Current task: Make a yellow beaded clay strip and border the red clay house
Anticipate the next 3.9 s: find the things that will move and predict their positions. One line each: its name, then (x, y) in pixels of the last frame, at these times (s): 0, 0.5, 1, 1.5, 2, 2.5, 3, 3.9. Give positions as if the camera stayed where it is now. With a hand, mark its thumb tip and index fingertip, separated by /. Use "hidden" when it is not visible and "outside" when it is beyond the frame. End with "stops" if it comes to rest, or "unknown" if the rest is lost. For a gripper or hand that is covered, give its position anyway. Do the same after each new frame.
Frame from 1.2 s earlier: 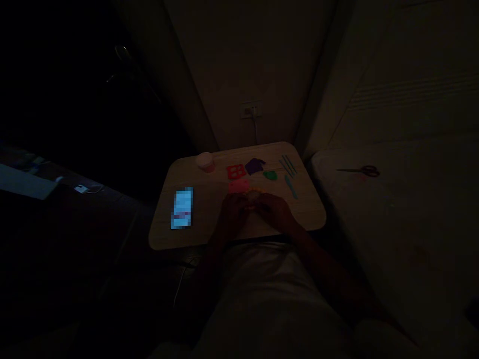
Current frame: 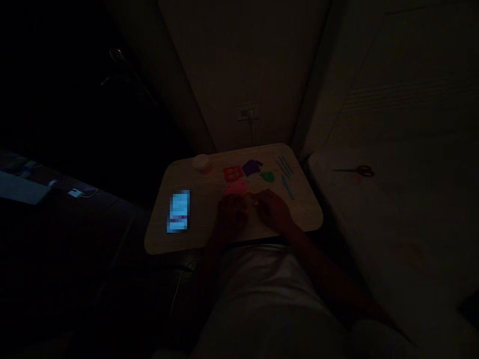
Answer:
yellow beaded clay strip: (249, 194) (249, 195) (248, 196) (253, 203) (250, 202) (245, 201) (241, 197) (240, 200)
left hand: (245, 212)/(247, 207) (248, 212)/(246, 208) (229, 203)/(228, 196) (233, 209)/(234, 198) (229, 207)/(232, 197) (225, 209)/(225, 203) (216, 204)/(219, 197) (213, 208)/(219, 199)
right hand: (257, 204)/(252, 200) (256, 206)/(254, 202) (266, 201)/(266, 191) (273, 199)/(265, 194) (270, 200)/(263, 191) (266, 196)/(261, 193) (264, 195)/(258, 191) (268, 201)/(259, 191)

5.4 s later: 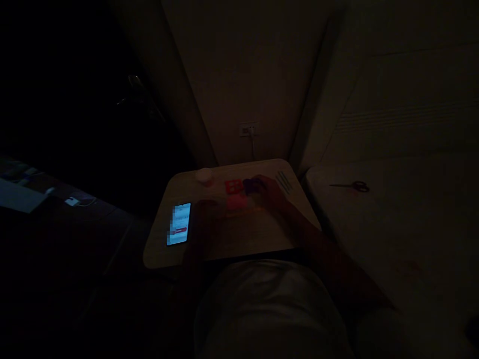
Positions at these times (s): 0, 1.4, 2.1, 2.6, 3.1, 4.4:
purple clay piece: (251, 185) (247, 222) (250, 220) (248, 222) (235, 226) (245, 220)
left hand: (217, 215)/(216, 205) (244, 215)/(248, 217) (245, 219)/(245, 216) (248, 218)/(246, 225) (231, 214)/(234, 222) (251, 218)/(252, 216)
right hand: (253, 184)/(248, 183) (249, 219)/(249, 229) (253, 216)/(252, 213) (249, 221)/(248, 220) (281, 201)/(280, 203) (251, 226)/(257, 212)

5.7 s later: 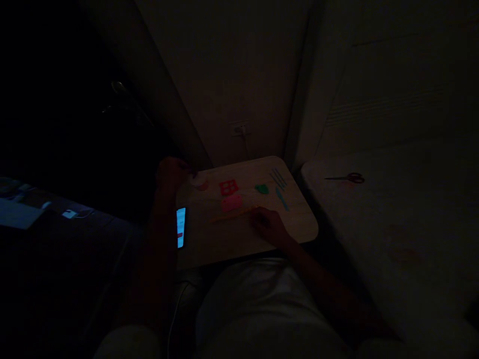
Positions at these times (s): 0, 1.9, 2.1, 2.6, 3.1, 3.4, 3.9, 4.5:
purple clay piece: hidden (243, 210) (245, 213) (244, 212) (247, 216) (249, 217) (253, 218) (253, 218)

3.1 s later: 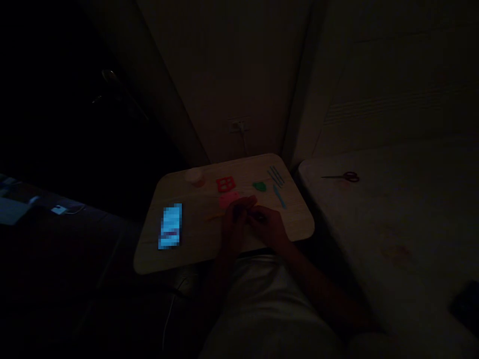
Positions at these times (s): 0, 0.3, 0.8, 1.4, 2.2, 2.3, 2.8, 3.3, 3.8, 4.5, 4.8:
left hand: (248, 210)/(247, 201) (251, 213)/(254, 203) (257, 227)/(249, 196) (250, 216)/(247, 210) (245, 217)/(243, 217) (247, 218)/(242, 212) (243, 217)/(238, 209) (244, 217)/(244, 210) (246, 217)/(244, 213) (249, 222)/(252, 213) (246, 218)/(241, 206)
right hand: (246, 217)/(246, 217) (250, 213)/(245, 215) (246, 219)/(244, 214) (249, 218)/(250, 210) (251, 218)/(253, 213) (252, 215)/(254, 212) (253, 212)/(253, 215) (251, 214)/(251, 217) (245, 219)/(250, 211) (244, 221)/(242, 213) (247, 217)/(248, 210)

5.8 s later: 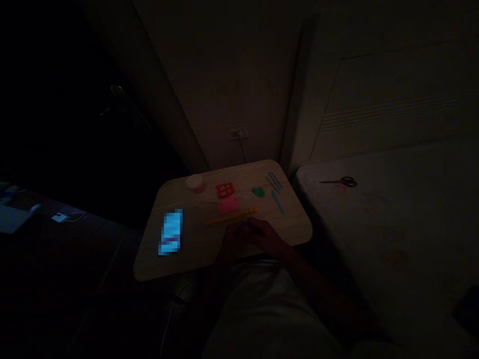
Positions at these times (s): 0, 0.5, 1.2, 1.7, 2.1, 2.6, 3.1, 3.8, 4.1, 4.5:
left hand: (245, 227)/(247, 226) (247, 225)/(247, 235) (250, 227)/(253, 226) (257, 235)/(253, 244) (259, 237)/(252, 221) (261, 241)/(254, 218) (250, 229)/(248, 219) (256, 238)/(252, 225) (252, 232)/(244, 228) (251, 231)/(247, 226)
right hand: (244, 233)/(246, 234) (245, 233)/(250, 240) (252, 220)/(249, 224) (247, 223)/(250, 233) (252, 218)/(251, 227) (252, 219)/(250, 226) (249, 225)/(248, 223) unknown

